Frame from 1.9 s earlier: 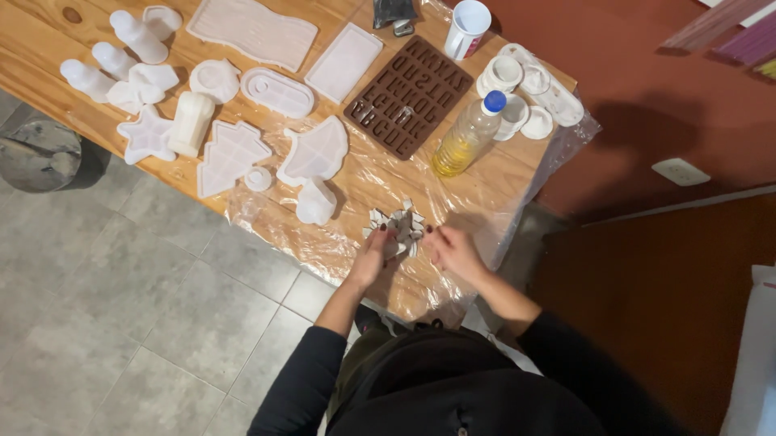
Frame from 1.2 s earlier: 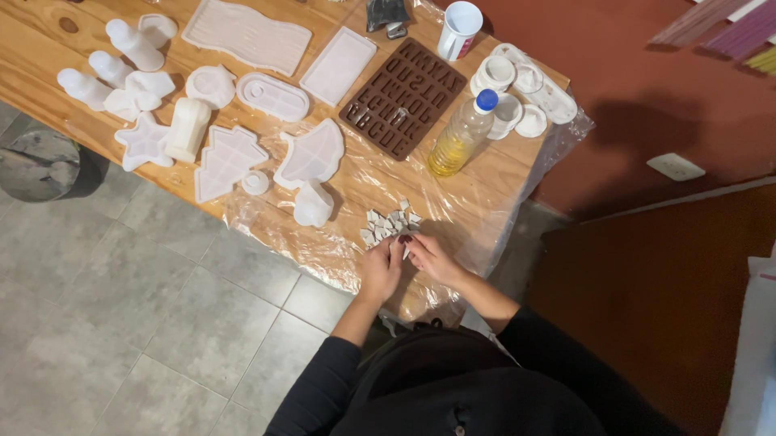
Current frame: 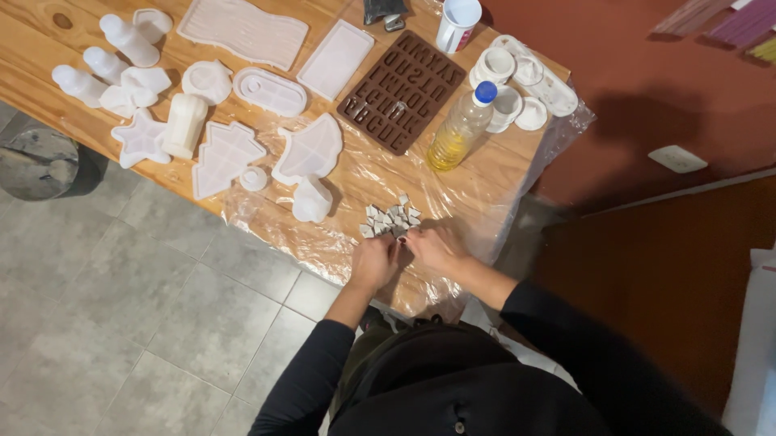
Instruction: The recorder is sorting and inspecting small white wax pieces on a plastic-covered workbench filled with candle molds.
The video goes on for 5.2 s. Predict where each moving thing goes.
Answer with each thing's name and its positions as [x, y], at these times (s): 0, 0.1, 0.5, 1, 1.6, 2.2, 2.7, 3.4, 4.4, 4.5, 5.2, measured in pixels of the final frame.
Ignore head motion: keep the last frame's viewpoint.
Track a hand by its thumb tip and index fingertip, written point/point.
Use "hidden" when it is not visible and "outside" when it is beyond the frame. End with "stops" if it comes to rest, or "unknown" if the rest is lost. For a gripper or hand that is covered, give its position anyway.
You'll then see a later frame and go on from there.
small white wax piece: [399, 241] [399, 239] [398, 244] [391, 245] [383, 246] [398, 237] [396, 236] [403, 248] stops
left hand: [399, 243]/[392, 247] [396, 242]/[392, 246] [399, 250]/[395, 246] [402, 254]/[398, 254] [376, 233]/[389, 219] [396, 231]/[410, 226] [398, 232]/[404, 232] [410, 257]/[412, 257] [412, 260]/[417, 271] [411, 259]/[415, 273] [410, 259]/[416, 264]
right hand: [407, 243]/[415, 243] [408, 239]/[416, 240] [404, 246]/[405, 243] [411, 245]/[415, 248] [414, 242]/[417, 246] [402, 246]/[405, 252] [404, 245]/[404, 247] [411, 248]/[415, 249] [411, 244]/[414, 260] stops

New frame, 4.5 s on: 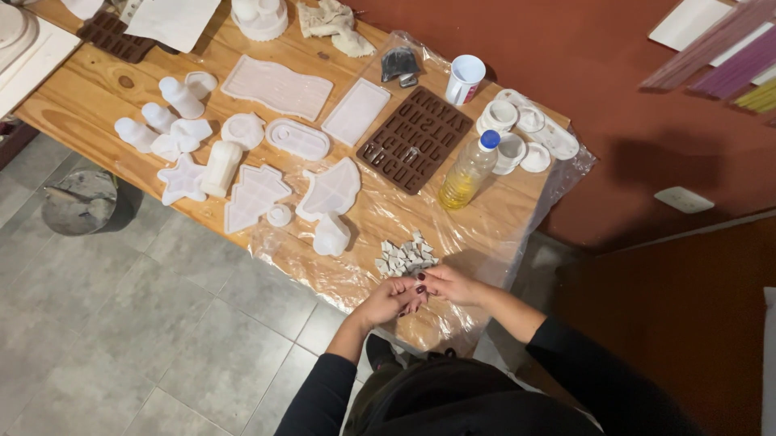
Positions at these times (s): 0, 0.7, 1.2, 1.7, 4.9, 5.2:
black needle-nose pliers: hidden hidden hidden hidden [229, 345] [423, 348]
left hand: [420, 290]/[424, 304] [419, 291]/[425, 297] [421, 289]/[425, 302] [403, 272]/[403, 277] [238, 355]/[223, 350] [417, 350]/[404, 336]
right hand: [419, 278]/[423, 294] [418, 278]/[419, 293] [426, 275]/[425, 288] [420, 257]/[424, 261] [567, 363]/[558, 369] [499, 345]/[477, 343]

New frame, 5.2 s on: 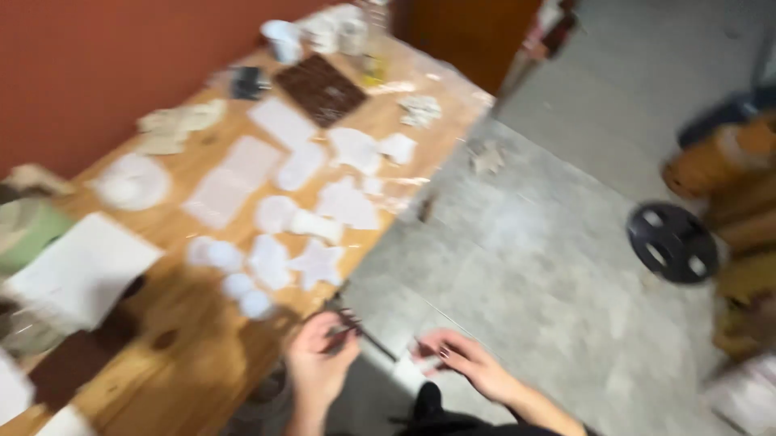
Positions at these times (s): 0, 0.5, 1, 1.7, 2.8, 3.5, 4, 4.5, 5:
black needle-nose pliers: [361, 334] [390, 318] [430, 300] [422, 264] [460, 256] [451, 269] [449, 271] [454, 269] [457, 255]
left hand: [354, 334]/[344, 316] [384, 321]/[374, 312] [394, 327]/[389, 314] [397, 291]/[388, 273] [399, 254]/[399, 251] [417, 291]/[408, 289] [418, 293]/[406, 288] [412, 287]/[401, 283] [409, 285]/[398, 276]
right hand: [442, 351]/[421, 344] [410, 339]/[408, 351] [453, 317]/[445, 317] [440, 279]/[440, 270] [482, 263]/[480, 262] [472, 277]/[469, 267] [470, 281]/[472, 275] [475, 281]/[472, 268] [478, 267]/[475, 257]

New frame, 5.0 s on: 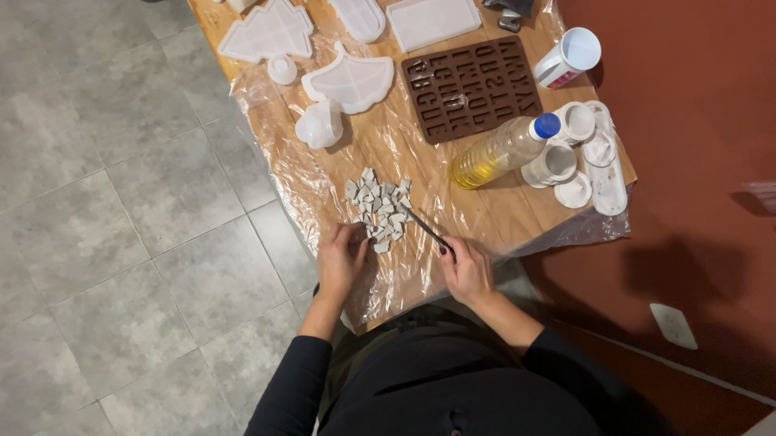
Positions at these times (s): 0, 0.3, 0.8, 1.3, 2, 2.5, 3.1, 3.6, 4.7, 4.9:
black needle-nose pliers: [428, 230] [422, 233] [428, 233] [450, 227] [421, 227] [445, 209] [453, 210] [420, 209] [434, 202] [425, 200]
left hand: [367, 241]/[360, 227] [366, 241]/[361, 229] [376, 238]/[371, 228] [396, 253]/[395, 237] [352, 264]/[346, 249] [366, 243]/[369, 234] [401, 251]/[399, 226] [400, 250]/[392, 222] [358, 264]/[355, 249] [358, 263]/[355, 247]
right hand: [444, 250]/[445, 239] [436, 253]/[439, 243] [440, 248]/[444, 241] [455, 236]/[459, 226] [422, 239]/[435, 226] [471, 217]/[465, 222] [448, 217]/[457, 202] [413, 214]/[426, 198] [430, 206]/[444, 190] [419, 206]/[431, 189]

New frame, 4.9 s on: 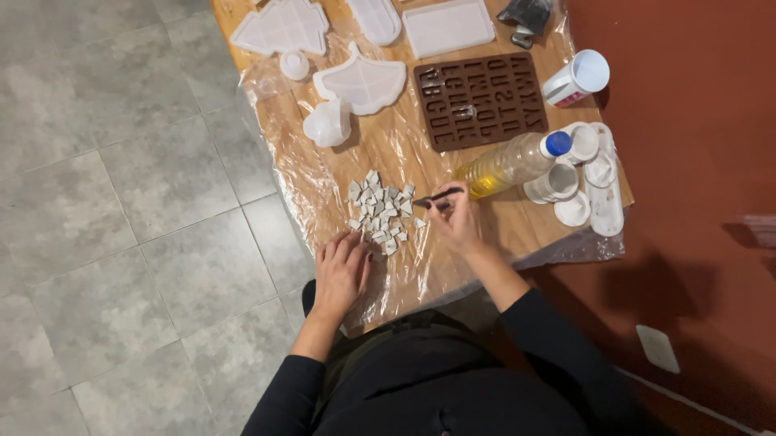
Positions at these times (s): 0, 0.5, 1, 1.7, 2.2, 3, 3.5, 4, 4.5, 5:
black needle-nose pliers: [436, 199] [426, 202] [442, 196] [425, 215] [412, 211] [390, 213] [405, 204] [401, 205] [409, 206] [417, 237]
left hand: [366, 258]/[365, 241] [364, 261]/[362, 245] [362, 260]/[361, 243] [369, 245]/[368, 224] [370, 229]/[375, 217] [379, 232]/[379, 214] [374, 235]/[376, 208] [334, 262]/[329, 242] [352, 257]/[349, 242] [372, 263]/[365, 257]
right hand: [430, 204]/[443, 188] [414, 207]/[429, 195] [435, 199]/[451, 184] [420, 224]/[431, 208] [411, 219]/[421, 206] [386, 227]/[397, 202] [398, 217]/[411, 192] [391, 216]/[404, 201] [401, 216]/[412, 204] [411, 251]/[420, 228]

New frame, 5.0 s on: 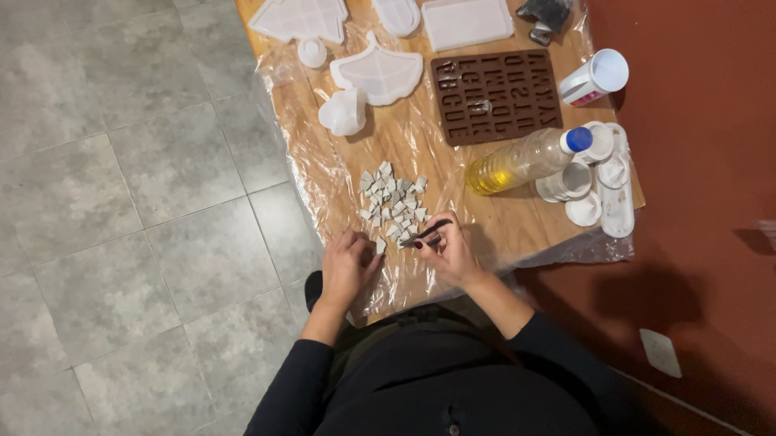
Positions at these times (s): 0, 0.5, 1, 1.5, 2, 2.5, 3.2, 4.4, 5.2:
black needle-nose pliers: [426, 234] [398, 238] [434, 219] [410, 231] [414, 224] [435, 218] [431, 224] [440, 220] [446, 233]
left hand: [379, 258]/[372, 251] [379, 251]/[374, 246] [391, 252]/[380, 240] [383, 245]/[375, 238] [372, 256]/[368, 245] [396, 253]/[389, 227] [394, 234]/[393, 230] [367, 236]/[364, 233] [400, 247]/[402, 239]
right hand: [419, 248]/[429, 225] [388, 249]/[402, 231] [430, 227]/[442, 211] [401, 243]/[415, 222] [404, 235]/[420, 214] [429, 223]/[443, 207] [420, 234]/[435, 215] [435, 227]/[450, 212] [442, 238]/[455, 224]

